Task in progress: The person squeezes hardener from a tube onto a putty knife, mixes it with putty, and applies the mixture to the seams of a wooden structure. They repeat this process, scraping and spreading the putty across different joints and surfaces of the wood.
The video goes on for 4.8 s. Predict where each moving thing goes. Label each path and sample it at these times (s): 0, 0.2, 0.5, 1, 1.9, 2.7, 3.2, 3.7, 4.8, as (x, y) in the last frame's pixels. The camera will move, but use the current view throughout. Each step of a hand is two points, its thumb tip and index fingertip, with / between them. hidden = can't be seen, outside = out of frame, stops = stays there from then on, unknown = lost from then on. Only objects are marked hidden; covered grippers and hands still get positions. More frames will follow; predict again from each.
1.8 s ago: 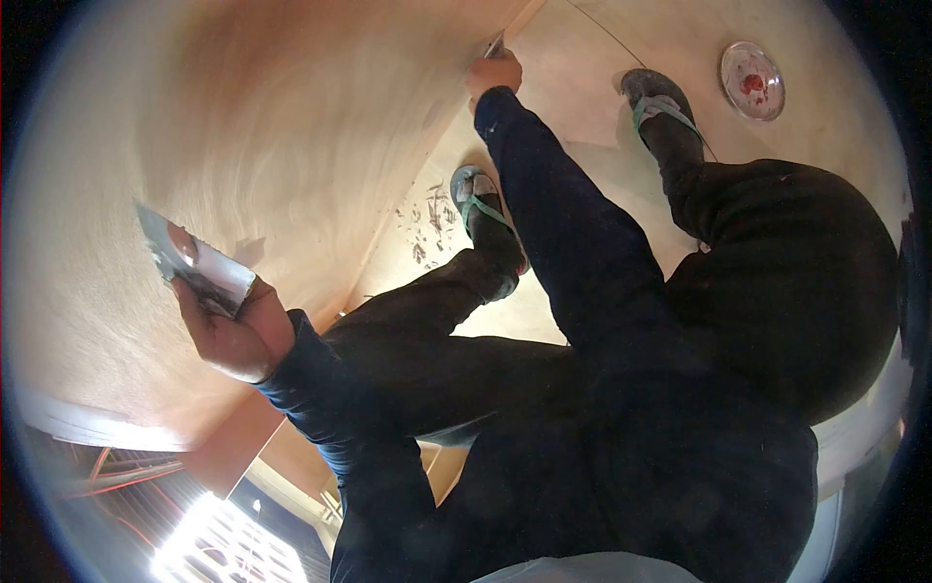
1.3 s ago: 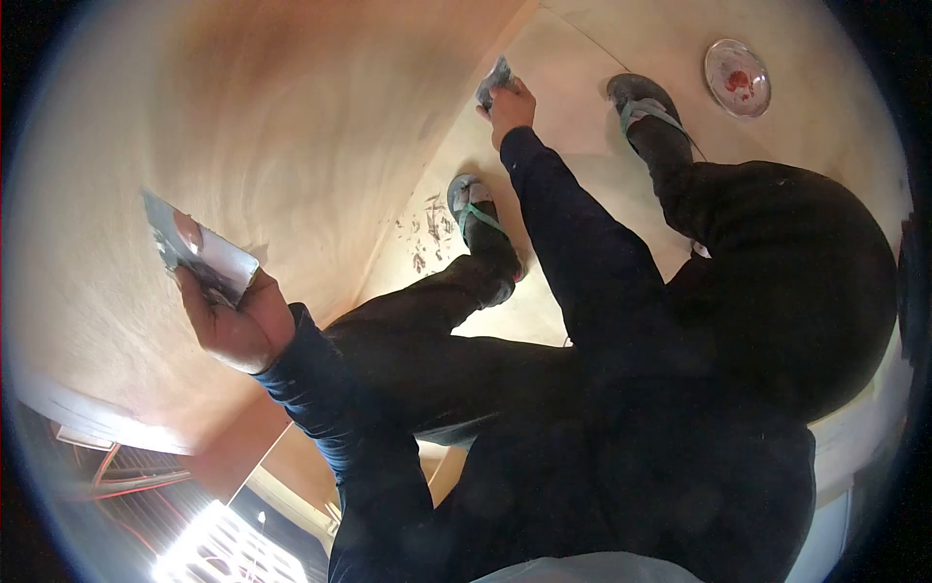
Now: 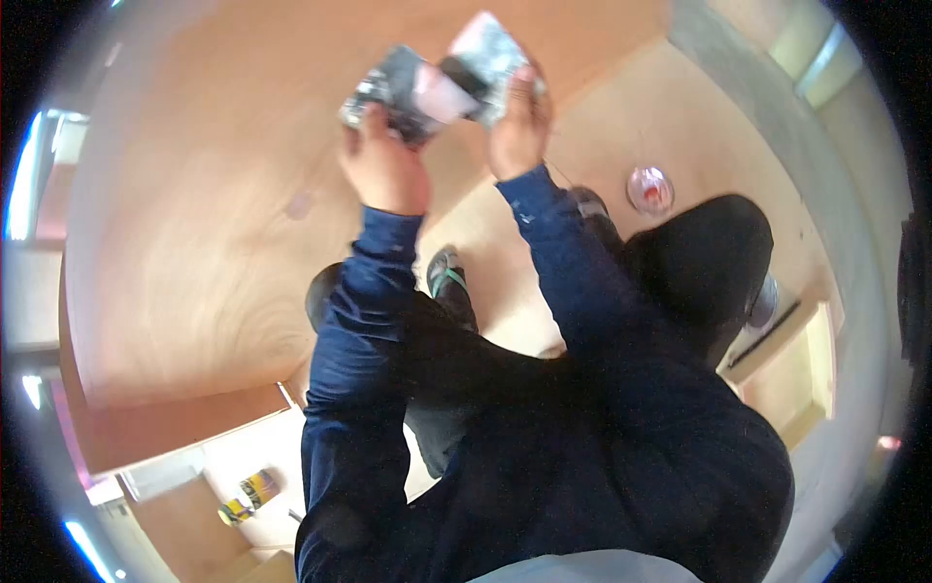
wide metal putty knife: (405, 99) (418, 101) (406, 96) (396, 86) (399, 75) (421, 65) (427, 70) (442, 63) (447, 61)
narrower metal putty knife: (488, 61) (491, 51) (472, 92) (456, 105) (514, 158) (508, 163) (509, 163) (504, 153) (509, 145)
left hand: (371, 107)/(374, 92) (385, 111)/(387, 101) (381, 101)/(380, 89) (379, 88)/(371, 88) (378, 60)/(374, 56) (406, 49)/(399, 48) (410, 51)/(405, 49) (423, 45)/(422, 41) (429, 45)/(428, 42)
right hand: (525, 69)/(501, 44) (532, 56)/(512, 34) (487, 97)/(478, 81) (498, 115)/(458, 97) (518, 158)/(516, 156) (512, 163)/(509, 162) (511, 161)/(509, 160) (507, 152)/(508, 154) (518, 145)/(520, 145)

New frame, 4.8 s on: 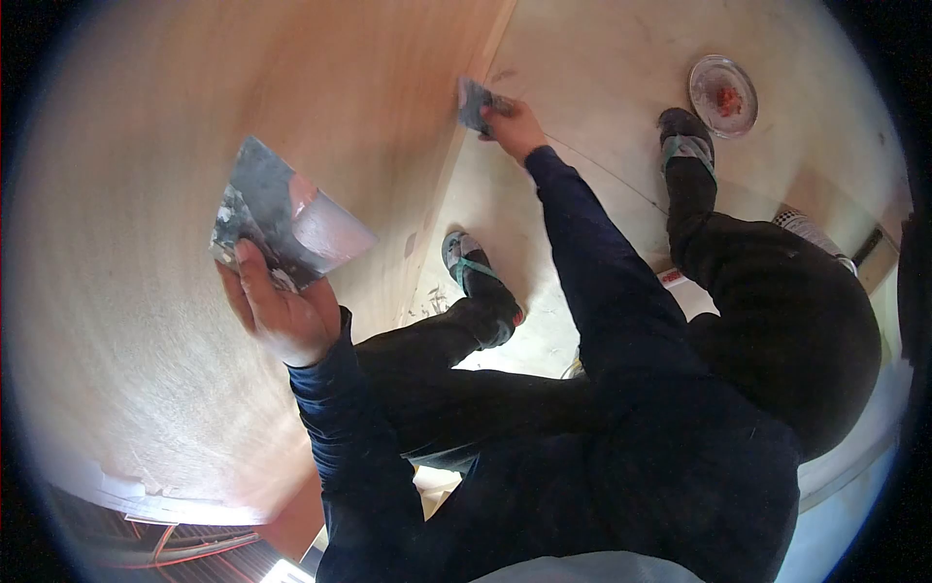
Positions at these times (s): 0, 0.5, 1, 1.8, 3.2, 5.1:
wide metal putty knife: (282, 219) (274, 247) (253, 283) (309, 212) (385, 157) (370, 192)
narrower metal putty knife: (476, 106) (356, 171) (377, 210) (536, 65) outside (535, 21)
left hand: (240, 257)/(239, 219) (236, 280)/(239, 237) (238, 316)/(221, 299) (276, 254)/(258, 235) (341, 175)/(334, 159) (350, 219)/(352, 206)
right hand: (488, 102)/(491, 94) (380, 194)/(345, 143) (400, 224)/(340, 234) (539, 74)/(532, 68) (545, 6)/outside (548, 54)/(545, 41)

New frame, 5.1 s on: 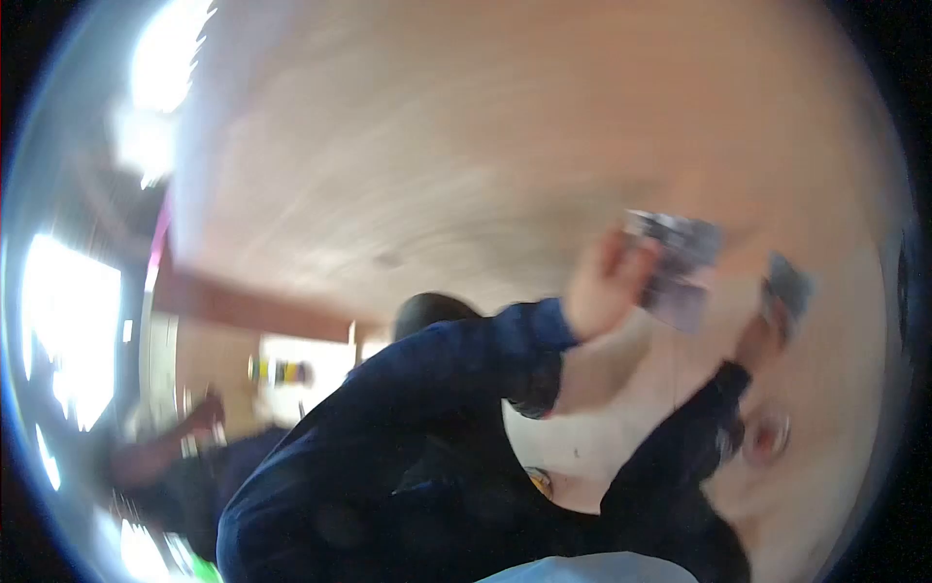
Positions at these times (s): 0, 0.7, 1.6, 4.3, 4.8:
wide metal putty knife: (676, 262) (604, 234) (526, 318) (314, 420) (208, 384)
narrower metal putty knife: (786, 289) (648, 285) (672, 542) (371, 454) (471, 332)
left hand: (645, 254)/(644, 244) (561, 224)/(561, 199) (459, 312)/(470, 269) (290, 417)/(289, 399) (209, 414)/(197, 394)
right hand: (769, 313)/(774, 304) (672, 341)/(678, 275) outside/(723, 469) (420, 476)/(357, 465) (487, 351)/(473, 303)

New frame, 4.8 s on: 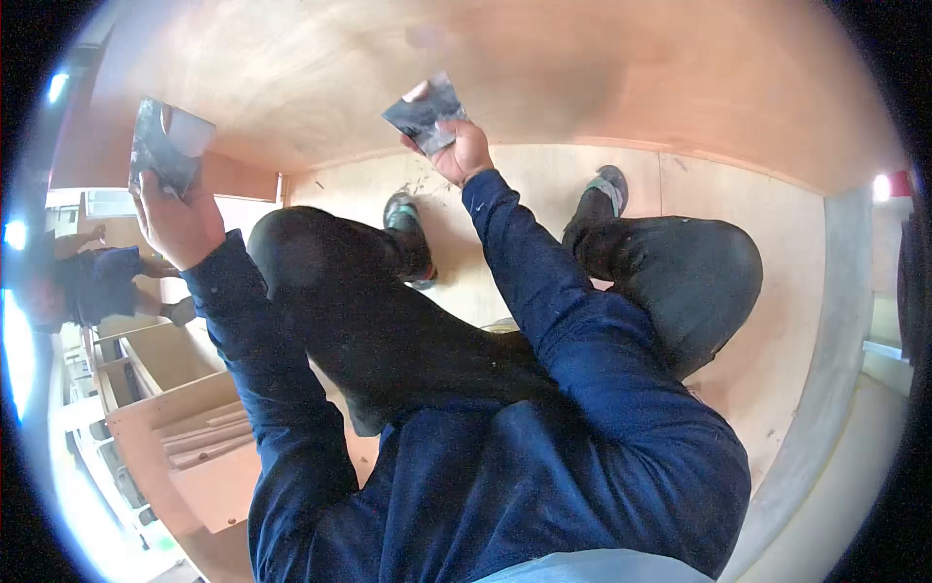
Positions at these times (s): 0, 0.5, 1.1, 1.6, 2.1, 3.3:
wide metal putty knife: (167, 147) (219, 206) (220, 221) (219, 222) (218, 222) (204, 272)
narrower metal putty knife: (427, 114) (497, 174) (489, 156) (498, 171) (490, 155) (424, 159)
left hand: (161, 181)/(148, 170) (200, 216)/(204, 208) (205, 226)/(206, 223) (201, 228)/(204, 223) (204, 229)/(206, 224) (186, 281)/(187, 277)
right hand: (443, 126)/(429, 93) (491, 184)/(495, 171) (488, 154)/(496, 146) (493, 176)/(498, 166) (492, 157)/(495, 145) (425, 158)/(424, 161)

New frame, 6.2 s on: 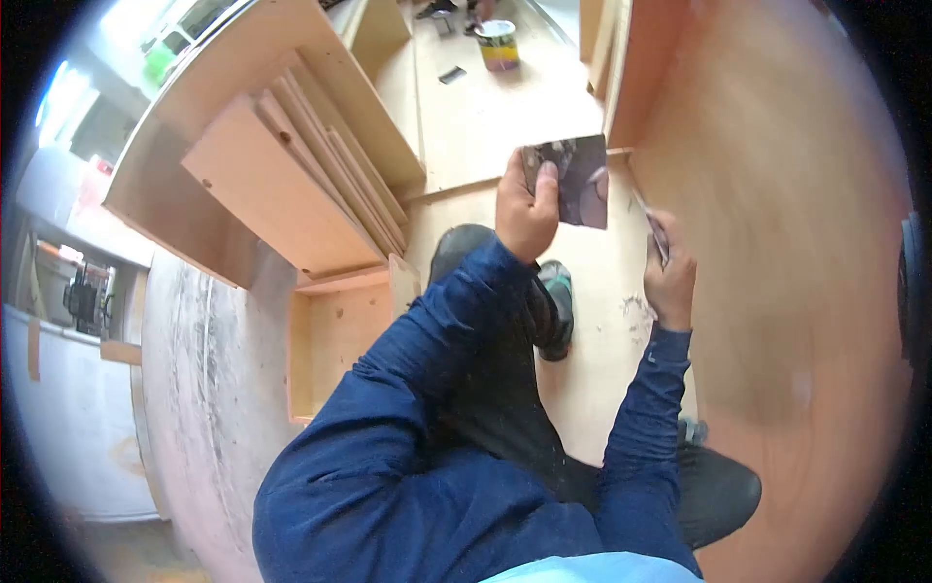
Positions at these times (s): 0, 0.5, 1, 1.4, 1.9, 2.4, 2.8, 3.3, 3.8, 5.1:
wide metal putty knife: (568, 179) (600, 195) (624, 205) (598, 197) (642, 127) (628, 147) (614, 146) (609, 148) (617, 152) (642, 170)
narrower metal putty knife: (654, 229) (630, 232) (700, 243) (632, 227) (705, 245) (720, 232) (717, 226) (709, 224) (679, 210) (674, 307)
left hand: (545, 171)/(534, 151) (584, 200)/(586, 183) (595, 188)/(597, 175) (580, 183)/(581, 170) (624, 108)/(623, 100) (616, 121)/(616, 113) (602, 125)/(601, 113) (597, 125)/(596, 114) (611, 137)/(607, 125) (641, 150)/(637, 134)
right hand: (651, 243)/(648, 219) (637, 250)/(622, 224) (692, 265)/(707, 235) (640, 251)/(637, 225) (700, 247)/(703, 221) (743, 251)/(733, 219) (727, 245)/(723, 214) (725, 245)/(715, 211) (674, 230)/(678, 201) (673, 312)/(677, 313)

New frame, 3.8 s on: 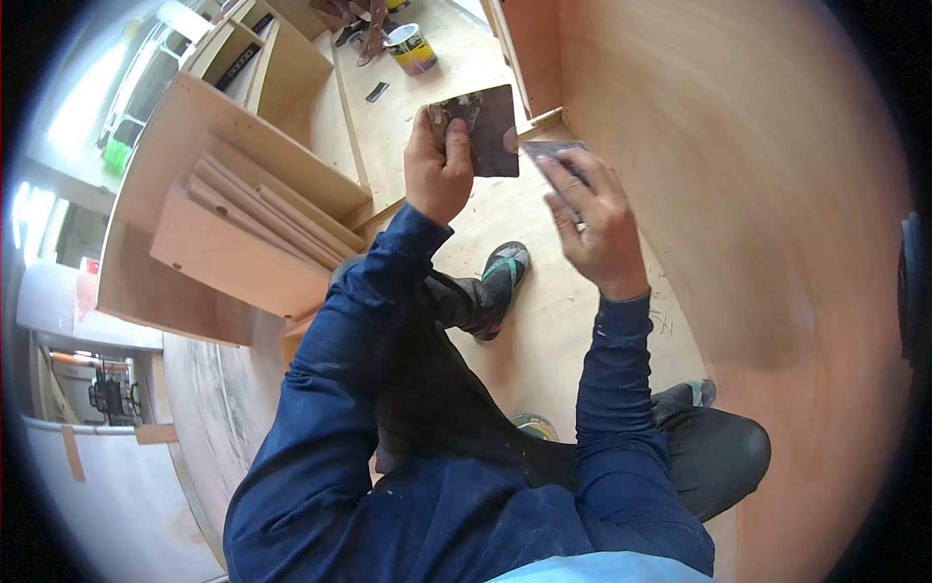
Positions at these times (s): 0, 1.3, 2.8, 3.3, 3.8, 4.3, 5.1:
wide metal putty knife: (475, 131) (527, 136) (541, 145) (515, 156) (489, 139) (447, 110) (534, 101)
narrower metal putty knife: (556, 168) (647, 258) (663, 263) (569, 165) (586, 171) (536, 205) (655, 147)
left hand: (461, 120)/(457, 109) (510, 117)/(506, 101) (519, 127)/(520, 116) (503, 145)/(508, 137) (466, 121)/(464, 106) (414, 110)/(421, 99) (482, 92)/(510, 85)
right hand: (558, 191)/(550, 158) (646, 263)/(652, 263) (661, 269)/(663, 264) (572, 185)/(577, 154) (592, 186)/(580, 153) (538, 214)/(524, 185) (663, 170)/(642, 141)

